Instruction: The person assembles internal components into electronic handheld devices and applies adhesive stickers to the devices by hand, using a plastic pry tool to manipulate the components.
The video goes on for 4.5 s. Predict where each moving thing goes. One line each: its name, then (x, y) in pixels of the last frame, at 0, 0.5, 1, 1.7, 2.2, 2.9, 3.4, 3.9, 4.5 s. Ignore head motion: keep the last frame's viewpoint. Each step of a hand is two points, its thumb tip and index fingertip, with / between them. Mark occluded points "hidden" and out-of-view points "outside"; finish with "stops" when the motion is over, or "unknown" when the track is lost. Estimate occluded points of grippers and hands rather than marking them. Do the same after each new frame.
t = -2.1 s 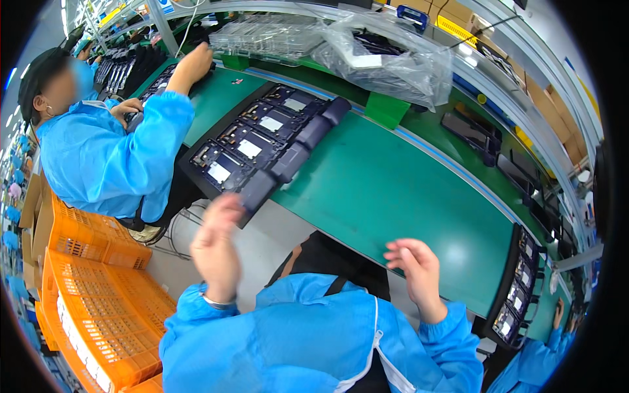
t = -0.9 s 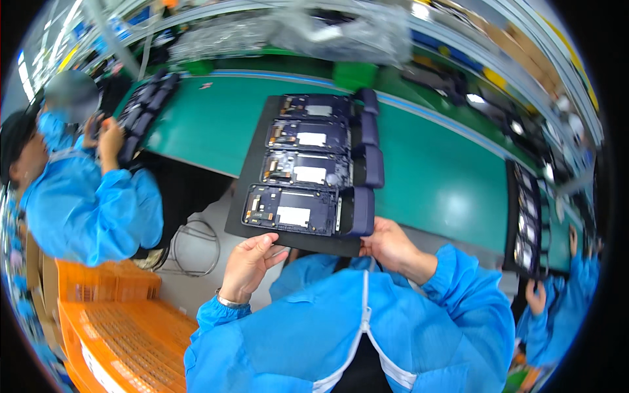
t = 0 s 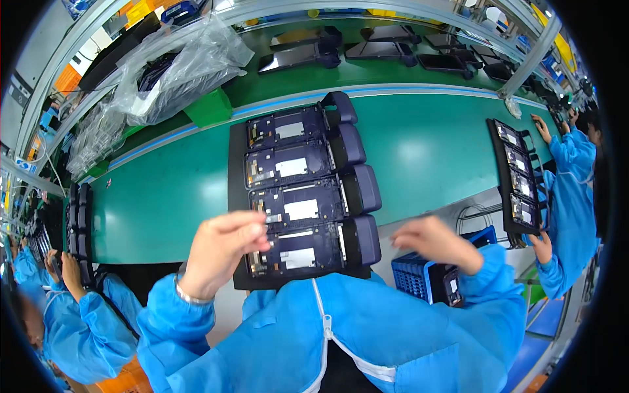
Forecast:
left hand: (261, 236)/(267, 226) (332, 164)/(332, 150) (300, 129)/(298, 116) (301, 124)/(293, 112) (303, 119)/(294, 108) (245, 141)/(245, 132) (232, 178)/(233, 171) (221, 185)/(224, 180) (214, 190)/(216, 184)
right hand: (389, 243)/(384, 241) (342, 167)/(339, 161) (315, 136)/(316, 129) (311, 132)/(315, 127) (321, 127)/(322, 120) (407, 109)/(405, 106) (300, 135)/(300, 134) (294, 141)/(295, 139) (298, 142)/(298, 140)

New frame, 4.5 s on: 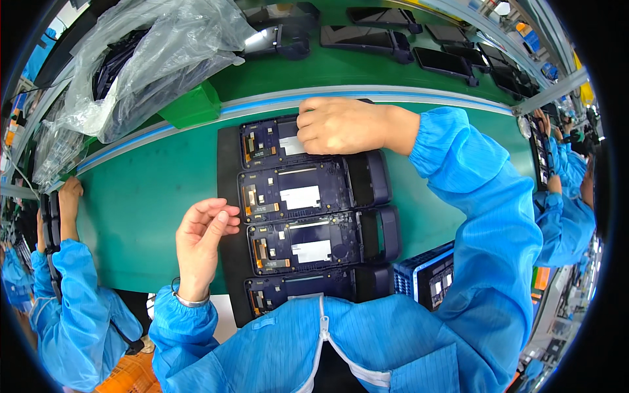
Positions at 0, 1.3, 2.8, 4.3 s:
left hand: (223, 213)/(224, 201) (34, 162)/(36, 130) unknown
right hand: (321, 148)/(321, 145) (339, 149)/(332, 146) (416, 175)/(397, 175) (188, 163)/(149, 139)

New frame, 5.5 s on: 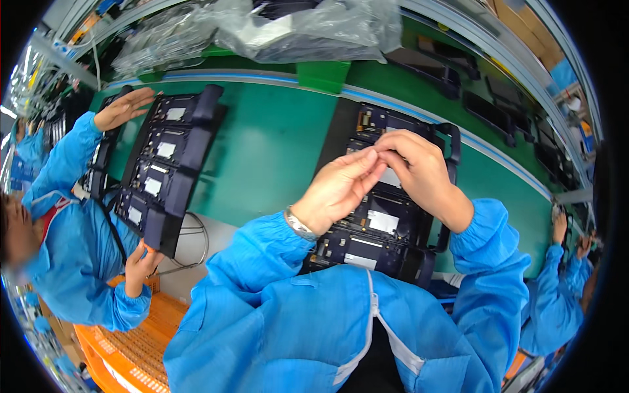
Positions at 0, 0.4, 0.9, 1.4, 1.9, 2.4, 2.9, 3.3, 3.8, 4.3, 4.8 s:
left hand: (368, 151)/(378, 149) (373, 151)/(382, 148) (376, 163)/(384, 164) (352, 160)/(359, 153) (306, 178)/(314, 168) (305, 180)/(310, 167) (303, 178)/(308, 164) (304, 176)/(311, 163) (345, 173)/(362, 168) (367, 182)/(382, 180) (378, 196)/(392, 189)
right hand: (384, 157)/(383, 151) (391, 150)/(389, 145) (393, 168)/(395, 160) (439, 174)/(443, 171) (405, 186)/(406, 184) (405, 186)/(404, 184) (408, 189)/(408, 185) (415, 192)/(410, 184) (408, 193)/(404, 188) (388, 209)/(383, 199) (396, 211)/(390, 200)

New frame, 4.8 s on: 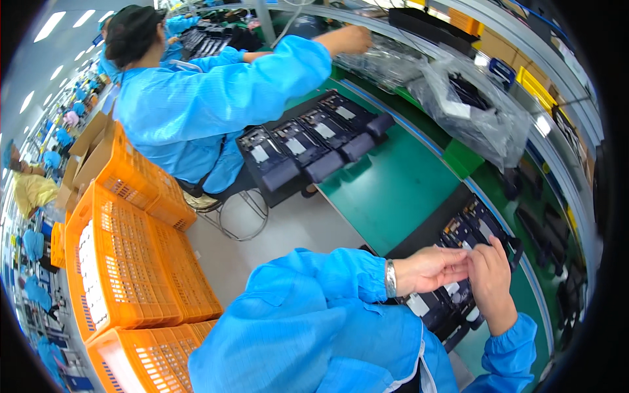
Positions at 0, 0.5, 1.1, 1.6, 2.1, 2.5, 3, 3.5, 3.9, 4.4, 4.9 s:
left hand: (463, 250)/(471, 253) (406, 242)/(412, 236) (384, 241)/(394, 237) (384, 238)/(393, 234) unknown
right hand: (471, 264)/(473, 252) (460, 294)/(463, 291) (455, 291)/(454, 288) (454, 293)/(455, 290) (453, 295)/(455, 292) (455, 291)/(456, 289) (456, 288)/(457, 286) (454, 292)/(459, 290) (453, 294)/(458, 294) (451, 298)/(454, 295) (459, 298)/(457, 288)

